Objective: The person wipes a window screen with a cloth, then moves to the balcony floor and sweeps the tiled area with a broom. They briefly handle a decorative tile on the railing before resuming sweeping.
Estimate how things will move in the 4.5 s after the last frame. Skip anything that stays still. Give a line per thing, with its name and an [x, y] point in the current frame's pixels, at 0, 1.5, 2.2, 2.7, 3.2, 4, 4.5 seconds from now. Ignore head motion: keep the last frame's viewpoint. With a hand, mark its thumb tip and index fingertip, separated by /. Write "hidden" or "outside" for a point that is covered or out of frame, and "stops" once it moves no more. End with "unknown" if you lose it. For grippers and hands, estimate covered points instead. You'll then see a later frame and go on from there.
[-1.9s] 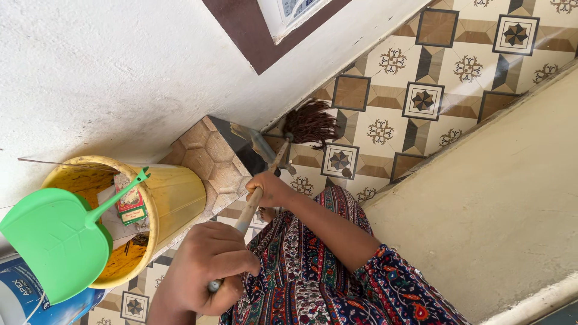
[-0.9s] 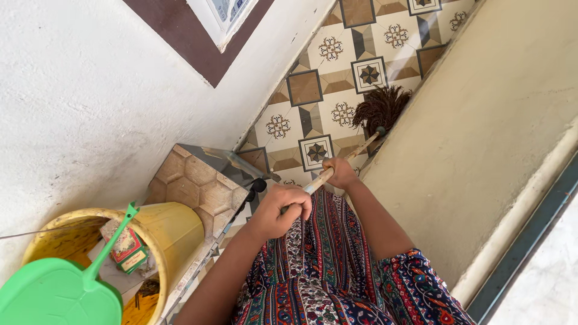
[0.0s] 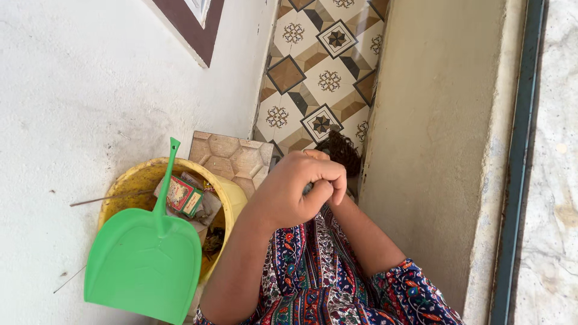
brown string mop with wooden handle: [341, 155] outside outside outside outside outside outside
left hand: [325, 186]/[327, 196] outside outside outside outside outside outside
right hand: [303, 167]/[301, 161] [273, 314]/[280, 309] outside outside outside outside outside

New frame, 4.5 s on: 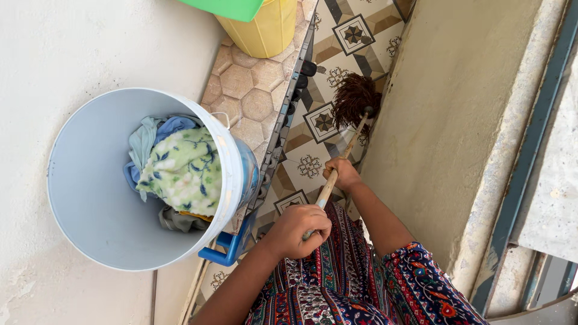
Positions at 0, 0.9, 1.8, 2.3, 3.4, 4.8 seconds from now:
brown string mop with wooden handle: [345, 155] [231, 306] outside outside outside outside
left hand: [320, 238]/[320, 236] outside outside outside outside outside
right hand: [325, 175]/[333, 174] [222, 297]/[235, 295] outside outside outside outside

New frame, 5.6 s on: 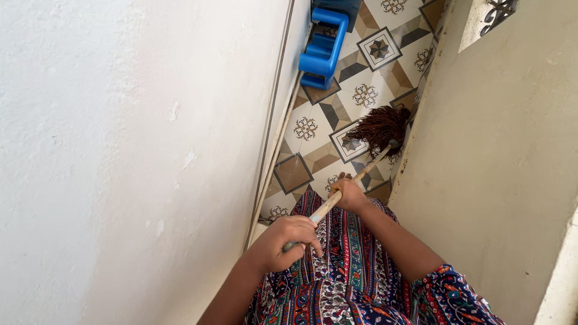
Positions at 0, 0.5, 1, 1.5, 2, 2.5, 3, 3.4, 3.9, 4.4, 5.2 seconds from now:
brown string mop with wooden handle: [358, 177] [261, 230] [348, 279] [336, 308] outside [322, 320] outside outside [281, 324] [338, 310] outside
left hand: [300, 253]/[317, 252] outside outside outside outside outside outside outside outside outside outside
right hand: [330, 197]/[338, 196] [247, 239]/[259, 236] [322, 268]/[328, 265] [317, 300]/[324, 296] outside [311, 310]/[311, 304] [270, 316]/[276, 309] outside [269, 316]/[278, 313] [318, 297]/[325, 296] outside/[262, 323]

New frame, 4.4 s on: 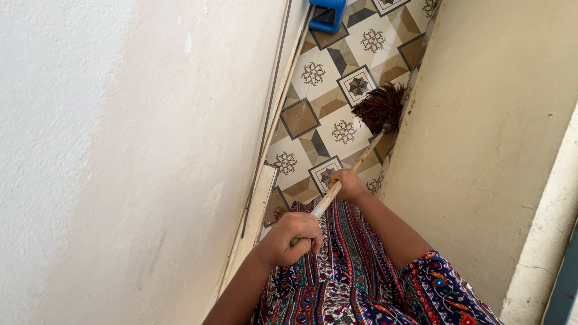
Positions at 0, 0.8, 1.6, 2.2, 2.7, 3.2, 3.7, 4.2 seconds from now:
brown string mop with wooden handle: [354, 168] [300, 189] [314, 223] [272, 288] outside outside outside outside
left hand: [306, 247]/[311, 247] [219, 273]/[231, 268] [227, 263]/[236, 264] outside outside outside outside outside
right hand: [329, 189]/[336, 187] [273, 212]/[275, 205] [284, 216]/[291, 217] [250, 282]/[260, 278] outside outside outside outside

